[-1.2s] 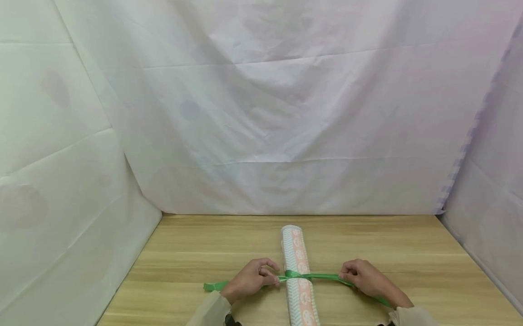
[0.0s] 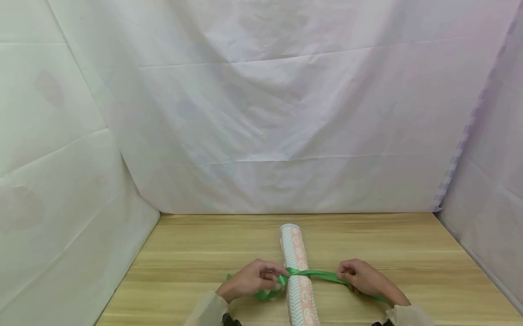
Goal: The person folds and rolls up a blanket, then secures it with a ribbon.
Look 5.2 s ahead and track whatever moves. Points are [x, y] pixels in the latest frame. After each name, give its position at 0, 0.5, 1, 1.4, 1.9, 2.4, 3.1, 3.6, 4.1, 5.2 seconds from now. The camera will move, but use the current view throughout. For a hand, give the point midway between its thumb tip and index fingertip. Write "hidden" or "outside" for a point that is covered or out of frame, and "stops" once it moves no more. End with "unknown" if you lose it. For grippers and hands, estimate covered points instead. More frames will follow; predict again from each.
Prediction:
green satin ribbon: [296, 273] [296, 272] [296, 274] [298, 273] [299, 272] [300, 270] [294, 270] [294, 269] [291, 267] [288, 265]
left hand: [285, 285] [289, 278] [290, 281] [292, 279] [291, 275] [291, 275] [290, 271] [291, 268] [292, 268] [290, 242]
right hand: [340, 281] [340, 282] [340, 282] [339, 282] [329, 270] [301, 248] [289, 246] [298, 253] [288, 273] [289, 274]

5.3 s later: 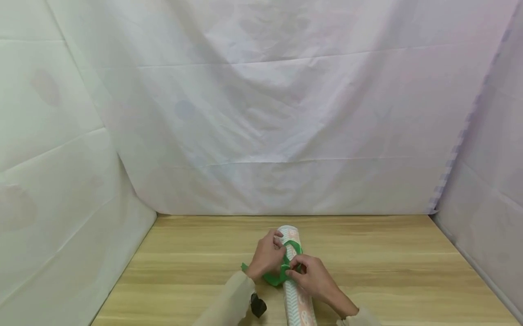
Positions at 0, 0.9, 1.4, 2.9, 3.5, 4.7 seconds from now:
left hand: [285, 244] [263, 269] [294, 297] outside [300, 298] [289, 266]
right hand: [288, 276] [290, 273] [290, 271] [291, 274] [291, 275] [287, 299]

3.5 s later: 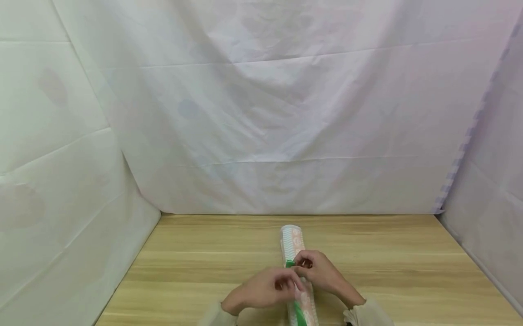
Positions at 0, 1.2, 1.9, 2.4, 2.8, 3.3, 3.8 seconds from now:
green satin ribbon: [290, 265] [289, 274] [294, 275] stops
left hand: [302, 296] [292, 264] [292, 271] [300, 282] [298, 281] stops
right hand: [293, 273] [290, 297] [308, 288] [309, 287] [314, 286] [303, 270] [295, 271]

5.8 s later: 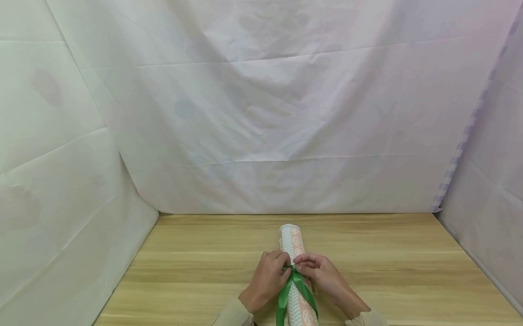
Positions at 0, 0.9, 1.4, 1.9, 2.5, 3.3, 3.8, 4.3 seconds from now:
left hand: [291, 270] [290, 271] [290, 267] [288, 268] [291, 267] [288, 264] [281, 266] [278, 271]
right hand: [296, 267] [295, 272] [297, 269] [302, 264] [300, 266] [304, 263] [310, 266] [312, 273]

